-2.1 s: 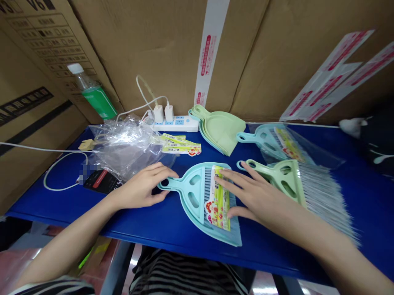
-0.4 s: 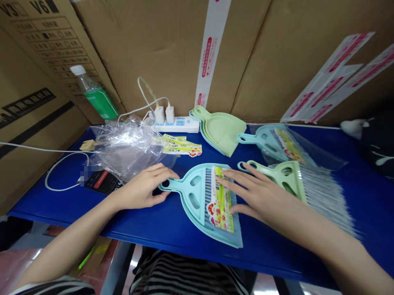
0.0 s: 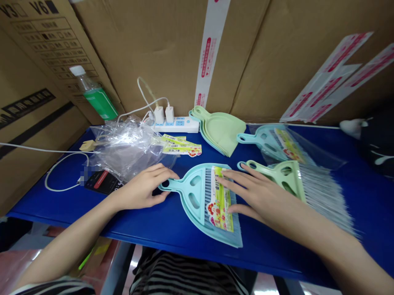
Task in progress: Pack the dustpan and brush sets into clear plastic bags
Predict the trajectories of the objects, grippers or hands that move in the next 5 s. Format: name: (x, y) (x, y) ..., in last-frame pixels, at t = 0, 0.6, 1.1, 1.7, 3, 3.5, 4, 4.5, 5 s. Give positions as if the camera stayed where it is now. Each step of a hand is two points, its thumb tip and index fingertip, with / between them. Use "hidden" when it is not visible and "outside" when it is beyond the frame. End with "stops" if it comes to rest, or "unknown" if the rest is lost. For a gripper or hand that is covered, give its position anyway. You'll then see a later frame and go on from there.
blue dustpan and brush set: (204, 199) (205, 200) (205, 199) (206, 201) (211, 207) (209, 208) (210, 201) (208, 206) (207, 206)
yellow-green paper label: (221, 201) (221, 200) (221, 200) (221, 204) (228, 209) (228, 209) (231, 204) (227, 208) (225, 207)
clear plastic bag: hidden hidden hidden (127, 158) (134, 167) (135, 168) (129, 164) (134, 169) (135, 169)
left hand: (170, 189)/(180, 183) (168, 190)/(180, 184) (169, 189)/(180, 185) (170, 191)/(180, 185) (155, 166)/(159, 161) (149, 168)/(150, 163) (157, 176)/(162, 178) (153, 170)/(152, 167) (153, 169)/(150, 169)
right hand: (221, 200)/(214, 182) (226, 192)/(218, 178) (226, 186)/(218, 172) (219, 184)/(210, 181) (234, 173)/(212, 170) (234, 180)/(217, 177) (242, 176)/(225, 171) (238, 180)/(226, 180) (240, 182)/(225, 181)

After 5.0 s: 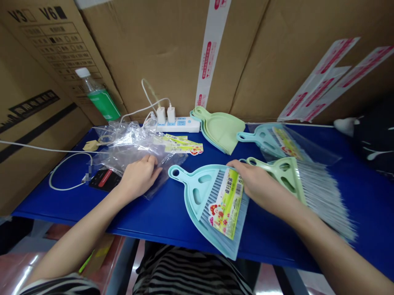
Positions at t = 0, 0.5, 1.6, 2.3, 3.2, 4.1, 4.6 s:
blue dustpan and brush set: (210, 202) (209, 203) (210, 204) (207, 205) (202, 200) (199, 182) (195, 182)
yellow-green paper label: (227, 203) (226, 203) (227, 206) (225, 206) (218, 200) (211, 183) (210, 183)
clear plastic bag: (139, 167) (140, 167) (161, 190) (178, 199) (183, 197) (182, 185) (182, 185)
left hand: (156, 167)/(153, 167) (155, 167)/(153, 170) (174, 179)/(169, 187) (161, 167)/(161, 160) (164, 169)/(162, 166) (156, 163)/(158, 161) (154, 163)/(156, 160)
right hand: (241, 178)/(227, 177) (240, 178)/(226, 178) (237, 178)/(225, 176) (234, 178)/(222, 174) (225, 166)/(217, 164) (218, 168)/(209, 158) (220, 169)/(211, 159)

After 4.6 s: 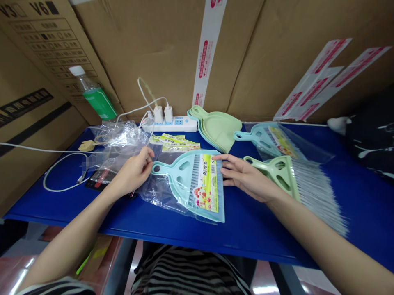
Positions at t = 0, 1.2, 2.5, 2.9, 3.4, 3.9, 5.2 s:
blue dustpan and brush set: (193, 182) (183, 179) (182, 179) (199, 180) (202, 174) stops
yellow-green paper label: (207, 183) (194, 181) (193, 181) (205, 188) (204, 184) stops
clear plastic bag: (179, 184) (189, 186) (187, 186) (204, 194) (204, 188) (203, 186) (202, 180)
left hand: (151, 163)/(153, 160) (143, 159)/(146, 155) (138, 158)/(141, 156) (142, 159)/(145, 158) (165, 193)/(184, 190) (177, 222)/(181, 198) (173, 204)/(188, 200)
right hand: (217, 169)/(208, 159) (230, 178)/(215, 172) (206, 155)/(198, 158) (241, 171)/(228, 173) (236, 182)/(227, 183) (230, 193)/(225, 192) (214, 201)/(216, 203)

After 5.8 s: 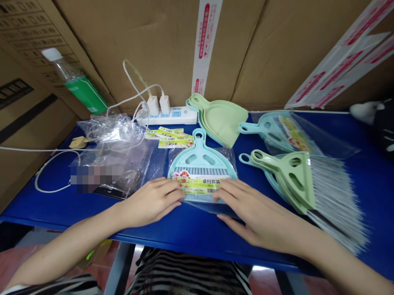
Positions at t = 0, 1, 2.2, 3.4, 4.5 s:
left hand: (182, 202)/(182, 201) (183, 201)/(182, 203) (176, 183)/(184, 180) (162, 178)/(176, 179) (168, 177)/(168, 181)
right hand: (221, 211)/(213, 207) (222, 203)/(212, 211) (225, 182)/(212, 175) (229, 187)/(227, 191) (233, 183)/(232, 183)

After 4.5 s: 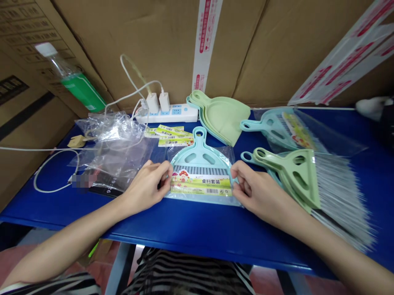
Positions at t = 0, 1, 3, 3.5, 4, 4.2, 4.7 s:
blue dustpan and brush set: (201, 170) (202, 171) hidden (291, 119) (283, 122) (286, 121) (289, 122)
yellow-green paper label: (201, 184) (201, 184) hidden (309, 116) (299, 121) (303, 118) (304, 117)
clear plastic bag: (201, 175) (201, 175) hidden (299, 122) (290, 125) (295, 125) (296, 127)
green hand brush: (314, 179) (314, 179) (314, 179) (314, 179) (314, 179) (314, 179) (307, 191)
left hand: (168, 176)/(169, 180) (170, 177)/(175, 173) (172, 194)/(188, 192) (175, 194)/(189, 192) (212, 192)/(223, 190) (261, 175)/(283, 166) (262, 170)/(255, 171)
right hand: (235, 182)/(234, 182) (229, 180)/(223, 164) unknown

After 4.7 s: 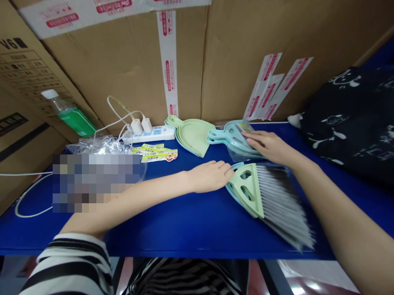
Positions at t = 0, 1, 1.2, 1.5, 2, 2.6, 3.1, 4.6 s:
green hand brush: (257, 188) (246, 178) (241, 186) (238, 188) (237, 189) (235, 190) (211, 200) (173, 194)
green dustpan: (195, 135) (195, 135) (195, 135) (196, 134) (194, 132) (167, 166) (166, 190) (177, 200)
left hand: (224, 175)/(222, 177) (211, 162)/(211, 162) (204, 157)/(208, 147) (187, 148)/(187, 152) (187, 144)/(184, 149) (165, 193)/(165, 194) (168, 222)/(168, 222) (149, 178)/(156, 182)
right hand: (244, 140)/(234, 134) (218, 169)/(219, 168) (215, 166)/(227, 170) (213, 168)/(228, 171) (212, 168)/(226, 173) (211, 168)/(223, 174) (185, 178)/(196, 181) (213, 178)/(196, 169)

